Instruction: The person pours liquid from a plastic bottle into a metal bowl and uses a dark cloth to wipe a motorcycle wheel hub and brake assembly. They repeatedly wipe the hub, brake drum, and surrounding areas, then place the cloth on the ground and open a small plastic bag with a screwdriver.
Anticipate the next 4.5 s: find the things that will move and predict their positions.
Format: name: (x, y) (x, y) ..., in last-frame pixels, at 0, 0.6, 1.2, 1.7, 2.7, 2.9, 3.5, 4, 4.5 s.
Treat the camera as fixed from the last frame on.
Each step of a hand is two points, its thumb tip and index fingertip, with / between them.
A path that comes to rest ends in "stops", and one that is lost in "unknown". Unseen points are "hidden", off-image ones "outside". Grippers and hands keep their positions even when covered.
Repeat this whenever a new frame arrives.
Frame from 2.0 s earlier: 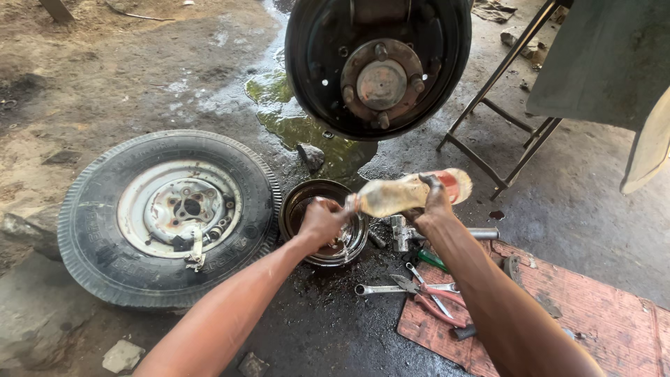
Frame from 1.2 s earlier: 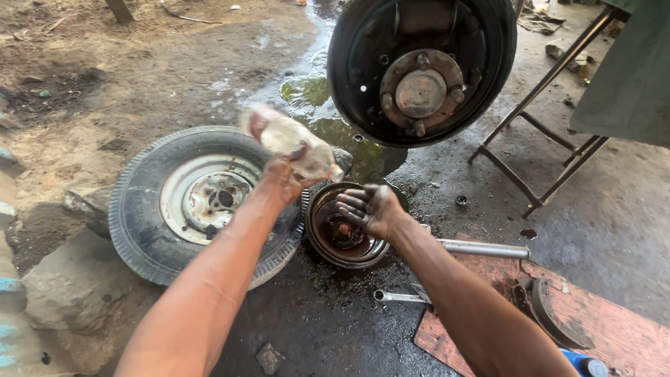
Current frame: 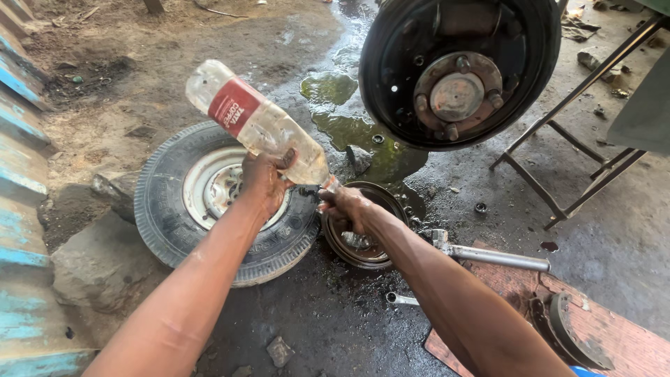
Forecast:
clear plastic bottle with red label: (260, 125) (269, 127) (282, 150) (287, 143) (292, 152) (270, 134) (332, 146) (319, 129) (407, 158)
bowl-shaped metal brake drum: (364, 226) (364, 226) (364, 226) (364, 226) (364, 226) (364, 226) (364, 226) (369, 228) (377, 211)
left hand: (290, 158)/(282, 137) (300, 161)/(292, 141) (311, 175)/(303, 158) (319, 177)/(307, 155) (302, 170)/(275, 160) (292, 151)/(261, 149) (349, 182)/(346, 164) (332, 142)/(329, 149) (341, 175)/(334, 175)
right hand: (322, 192)/(321, 206) (334, 205)/(327, 222) (364, 222)/(358, 221) (359, 236)/(350, 237) (367, 234)/(377, 233) (347, 234)/(358, 228) (373, 208)/(361, 206) (352, 255)/(353, 234) (388, 202)/(396, 203)

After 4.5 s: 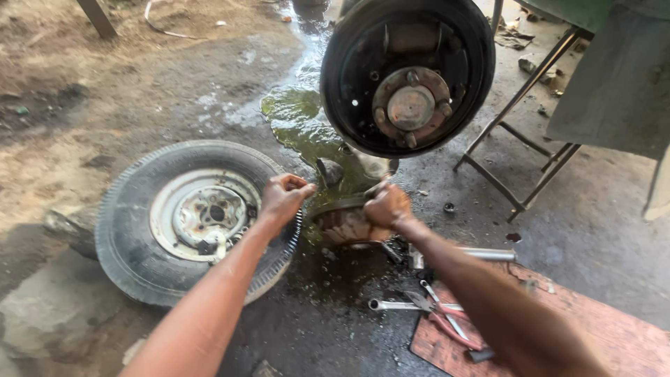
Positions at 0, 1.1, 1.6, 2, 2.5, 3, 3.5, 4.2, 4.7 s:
bowl-shaped metal brake drum: (351, 220) (386, 233) (437, 234) (647, 274) outside outside outside hidden hidden
left hand: (312, 188)/(306, 188) (344, 176)/(352, 202) (394, 181)/(396, 206) (427, 238)/(417, 229) (469, 251)/(458, 245) (382, 244)/(370, 233) (337, 227)/(336, 221) (281, 216)/(277, 208) (180, 241)/(179, 233)
right hand: (361, 210)/(369, 210) (409, 175)/(392, 192) (437, 184)/(432, 210) (629, 236)/(624, 229) (638, 358)/(649, 353) (449, 302)/(446, 284) (423, 307)/(416, 292) (439, 288)/(427, 278) (298, 252)/(292, 242)

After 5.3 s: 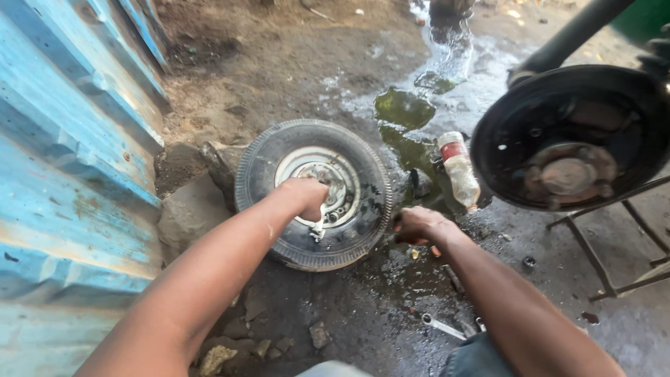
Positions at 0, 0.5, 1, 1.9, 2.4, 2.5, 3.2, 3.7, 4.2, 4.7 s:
dark purple cloth: hidden hidden hidden outside outside outside outside outside (302, 182) (300, 139)
left hand: (311, 214)/(315, 207) (295, 203)/(297, 197) (214, 329)/(215, 316) outside outside (212, 335)/(222, 343) outside outside (291, 155)/(288, 155) (300, 120)/(291, 114)
right hand: (396, 241)/(394, 227) (348, 206)/(349, 193) (268, 231)/(262, 217) (274, 234)/(265, 223) (293, 226)/(284, 214) (291, 234)/(279, 221) (305, 261)/(295, 247) (303, 231)/(300, 220) (310, 184)/(306, 182) (348, 107)/(349, 96)

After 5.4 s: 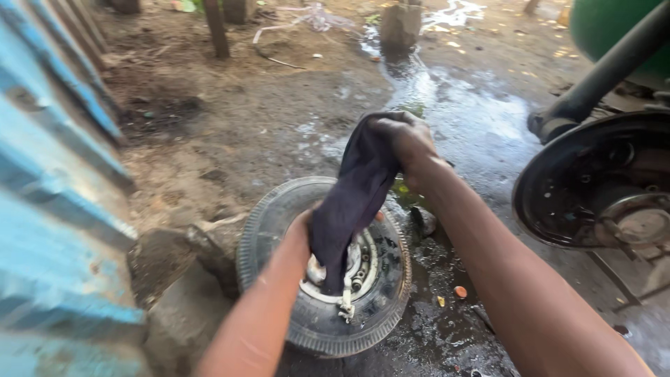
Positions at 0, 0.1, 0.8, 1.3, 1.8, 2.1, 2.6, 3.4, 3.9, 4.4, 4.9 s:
dark purple cloth: (354, 197) (347, 198) (365, 222) (345, 255) (324, 198) (341, 207) (324, 212) (332, 227) (332, 218) (359, 187) (352, 208)
left hand: (365, 194)/(378, 199) (362, 189)/(376, 183) (388, 200)/(394, 203) (337, 191)/(342, 195) (325, 181)/(330, 199) (311, 189)/(330, 196) (293, 195)/(312, 196) (325, 204)/(331, 212) (330, 194)/(348, 201) (337, 202)/(347, 211) (311, 185)/(345, 183)
right hand: (376, 125)/(379, 118) (375, 139)/(385, 126) (414, 134)/(385, 132) (355, 174)/(335, 166) (387, 182)/(346, 176) (324, 189)/(330, 167) (304, 225)/(313, 206) (336, 259)/(341, 229) (333, 212)/(340, 200) (368, 182)/(368, 183) (357, 204)/(352, 198)

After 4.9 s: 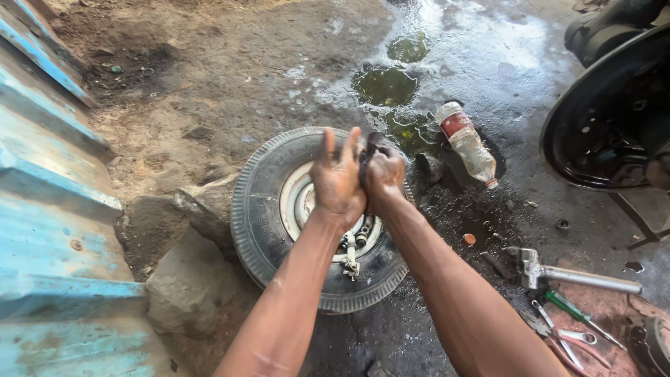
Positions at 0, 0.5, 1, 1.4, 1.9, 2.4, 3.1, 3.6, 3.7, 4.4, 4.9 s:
dark purple cloth: (368, 159) (325, 189) (344, 176) (368, 184) (364, 179) (345, 179) (300, 202) (318, 206) (316, 203) (361, 204) (399, 218)
small metal brake lever: (351, 254) (351, 254) (351, 254) (351, 254) (351, 254) (351, 254) (351, 254) (351, 260) (350, 260) (374, 190) (396, 200)
left hand: (321, 136)/(360, 131) (287, 144)/(328, 140) (332, 159)/(345, 161) (336, 142)/(364, 157) (366, 163)/(373, 166) (341, 151)/(354, 151) (297, 166)/(300, 199) (306, 174)/(314, 191) (302, 174)/(311, 183) (362, 178)/(370, 179) (401, 194)/(407, 177)
right hand: (375, 155)/(369, 148) (341, 166)/(339, 165) (362, 155)/(340, 155) (388, 144)/(383, 138) (372, 194)/(372, 160) (352, 205)/(343, 133) (345, 242)/(366, 234) (342, 238)/(351, 232) (344, 235)/(346, 228) (374, 166)/(368, 169) (412, 228)/(403, 207)

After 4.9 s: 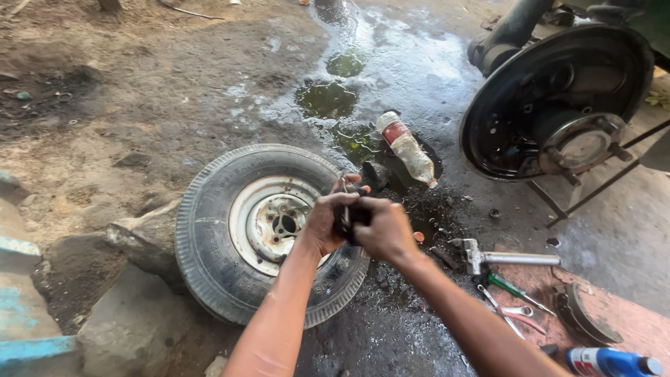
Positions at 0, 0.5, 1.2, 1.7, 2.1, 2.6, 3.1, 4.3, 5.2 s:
dark purple cloth: (351, 218) (372, 227) (370, 224) (345, 221) (344, 200) (321, 218) (356, 185) (322, 224) (374, 205)
small metal brake lever: (344, 199) (360, 207) (346, 218) (335, 226) (346, 252) (326, 257) (298, 239) (325, 259) (242, 237)
left hand: (350, 195)/(355, 179) (329, 194)/(357, 186) (338, 215)/(371, 207) (310, 196)/(344, 192) (337, 212)/(361, 212) (305, 214)/(328, 215) (274, 208)/(308, 211) (315, 210)/(342, 200) (233, 240)/(231, 224)
right hand: (363, 225)/(353, 207) (372, 213)/(378, 204) (360, 210)/(364, 208) (338, 225)/(345, 221) (349, 179)/(356, 180) (310, 209)/(318, 197) (362, 157)/(354, 170) (325, 200)/(332, 201) (366, 186)/(370, 180)

